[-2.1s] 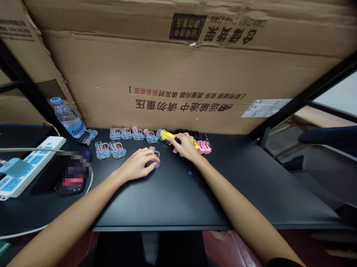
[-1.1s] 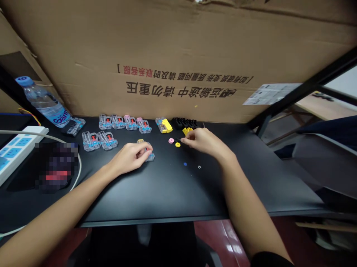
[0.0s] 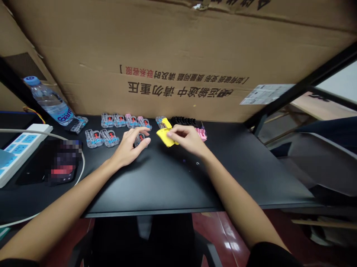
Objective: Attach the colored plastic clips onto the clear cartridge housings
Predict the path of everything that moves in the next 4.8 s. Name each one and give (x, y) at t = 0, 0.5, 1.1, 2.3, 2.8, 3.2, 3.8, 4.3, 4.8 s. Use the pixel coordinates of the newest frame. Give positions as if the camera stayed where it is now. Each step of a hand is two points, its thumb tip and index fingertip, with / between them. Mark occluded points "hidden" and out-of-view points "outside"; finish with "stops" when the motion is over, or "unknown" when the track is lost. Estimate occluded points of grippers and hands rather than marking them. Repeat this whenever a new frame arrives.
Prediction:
yellow plastic clip: (166, 137) (152, 151) (152, 152) (150, 150) (151, 149) (152, 150) (152, 150) (153, 153) (151, 153)
small yellow disc: (177, 142) (177, 142) (176, 144) (154, 144) (154, 144) (154, 144) (153, 144) hidden hidden
left hand: (149, 140)/(150, 134) (151, 146)/(150, 139) (151, 147)/(151, 141) (150, 145)/(150, 139) (150, 144)/(148, 147) stops
right hand: (167, 133)/(169, 137) (175, 136)/(180, 143) (178, 145)/(179, 148) (154, 143)/(152, 143) (152, 145)/(153, 145) (152, 144)/(154, 143) (151, 145)/(153, 144) (149, 146)/(154, 151) (149, 147)/(153, 150)

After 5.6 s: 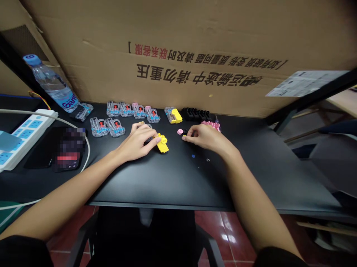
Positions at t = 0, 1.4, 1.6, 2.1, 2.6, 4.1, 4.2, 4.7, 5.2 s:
clear cartridge housing with yellow tip: (146, 131) (146, 131) (146, 131) (146, 131) (146, 131) (156, 143) (155, 141) (152, 126) (155, 128)
yellow plastic clip: (162, 144) (160, 142) (160, 141) (161, 141) (161, 133) (178, 125) (178, 125) (174, 130) (168, 134)
left hand: (159, 139)/(156, 142) (158, 143)/(156, 145) (158, 143)/(157, 145) (160, 143)/(157, 144) (158, 134)/(155, 134) (162, 148)/(157, 144) (160, 142)/(155, 143) (156, 123)/(154, 128) (161, 130)/(158, 133)
right hand: (182, 138)/(189, 140) (168, 142)/(159, 141) (165, 142)/(159, 140) (165, 139)/(160, 139) (167, 134)/(162, 128) (170, 129)/(169, 121) (174, 126)/(168, 123) (167, 128)/(169, 133) (165, 129)/(163, 137)

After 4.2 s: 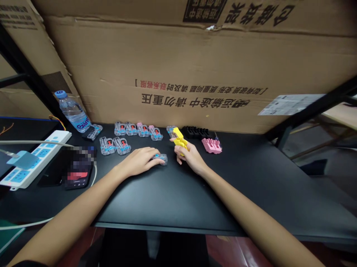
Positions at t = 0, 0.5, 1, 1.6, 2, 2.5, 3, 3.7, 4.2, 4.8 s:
clear cartridge housing with yellow tip: (160, 159) (157, 145) (160, 147) (163, 148) stops
yellow plastic clip: (180, 143) (177, 149) (171, 152) stops
left hand: (164, 160)/(159, 160) (160, 142)/(158, 146) (164, 148)/(162, 151) (167, 150)/(165, 151) (168, 151)/(164, 154) (165, 149)/(163, 154) (166, 151)/(161, 155) (164, 150)/(160, 156) stops
right hand: (176, 145)/(171, 141) (170, 147)/(173, 151) (169, 148)/(167, 155) (168, 150)/(164, 154) (168, 149)/(165, 155) stops

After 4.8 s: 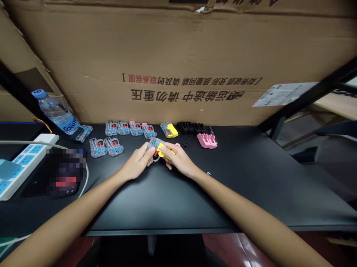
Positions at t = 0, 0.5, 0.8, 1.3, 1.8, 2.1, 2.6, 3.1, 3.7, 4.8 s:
clear cartridge housing with yellow tip: (155, 147) (156, 139) (157, 139) (156, 138) (155, 139) (156, 138) (156, 138) (172, 121) (159, 130) (161, 129)
yellow plastic clip: (163, 151) (166, 143) (162, 146) (161, 143) (160, 144) (163, 144) (163, 143) (182, 126) (158, 137) (157, 130)
clear cartridge housing with pink tip: (149, 131) (149, 131) (149, 131) (149, 131) (149, 131) (149, 131) (149, 131) (150, 133) (147, 155) (148, 155)
left hand: (156, 147)/(152, 156) (153, 144)/(150, 151) (157, 147)/(152, 156) (156, 148)/(152, 159) (155, 145)/(151, 156) (156, 147)/(150, 157) (159, 152)/(154, 159) (153, 152)/(156, 140) (155, 157)/(154, 159) (155, 157)/(155, 158)
right hand: (159, 147)/(161, 155) (167, 140)/(165, 145) (159, 146)/(160, 151) (159, 145)/(162, 152) (161, 144)/(162, 154) (163, 143)/(167, 152) (162, 144)/(162, 153) (183, 129)/(185, 128) (163, 144)/(162, 139) (161, 146)/(161, 134)

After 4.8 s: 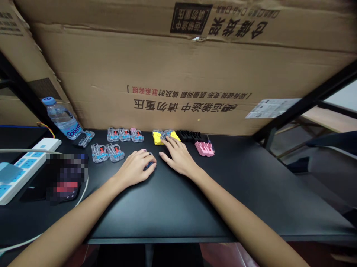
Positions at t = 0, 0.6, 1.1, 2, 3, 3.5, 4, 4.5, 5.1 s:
clear cartridge housing with pink tip: (148, 162) (151, 158) (153, 158) (147, 150) stops
pink plastic clip: (200, 148) (200, 148) (200, 148) (175, 151) (158, 164) (157, 162) (154, 160) stops
small pink disc: (176, 152) (176, 152) (176, 152) hidden hidden (175, 149) (159, 158) (158, 156) (159, 160)
left hand: (154, 164)/(154, 165) (151, 160)/(154, 162) (150, 159)/(154, 159) (152, 157)/(154, 153) (159, 168)/(155, 171) (159, 166)/(155, 169) (158, 163)/(155, 165) (156, 163)/(153, 166) (156, 165)/(151, 168)
right hand: (161, 153)/(160, 141) (192, 137)/(187, 137) (213, 134)/(207, 133) (177, 145)/(178, 150) (174, 153)/(175, 153) (175, 148)/(173, 148) (159, 158)/(157, 158) (158, 158)/(159, 159) (156, 159)/(160, 158)

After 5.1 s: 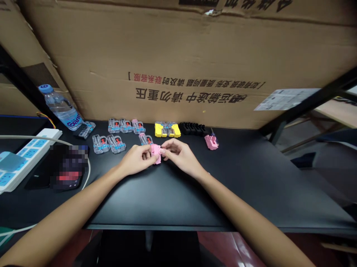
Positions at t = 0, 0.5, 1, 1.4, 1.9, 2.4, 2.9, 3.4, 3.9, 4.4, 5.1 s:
clear cartridge housing with pink tip: (146, 140) (146, 140) (146, 140) (146, 140) (146, 140) (146, 140) (146, 140) (146, 140) (148, 145) (148, 157) (146, 168)
pink plastic clip: (156, 154) (157, 157) (158, 156) (158, 153) (159, 155) (160, 156) (161, 156) (167, 155) (175, 148) (179, 146) (175, 145)
small pink disc: (179, 146) (179, 146) (179, 146) (178, 146) (174, 148) (165, 152) hidden hidden hidden hidden hidden
left hand: (158, 156)/(153, 160) (158, 159)/(153, 162) (159, 158)/(152, 162) (158, 156)/(153, 159) (158, 159)/(153, 162) (158, 158)/(158, 156) (159, 159)/(156, 158) (160, 157)/(162, 162) (151, 154)/(155, 143) (156, 171)/(158, 155) (157, 168)/(157, 156)
right hand: (159, 150)/(162, 150) (156, 153)/(161, 161) (164, 147)/(164, 153) (178, 146)/(177, 145) (174, 148)/(174, 149) (165, 152)/(163, 153) (161, 153)/(161, 155) (159, 161)/(158, 153) (164, 149)/(163, 142) (176, 137)/(168, 141) (167, 144)/(164, 143)

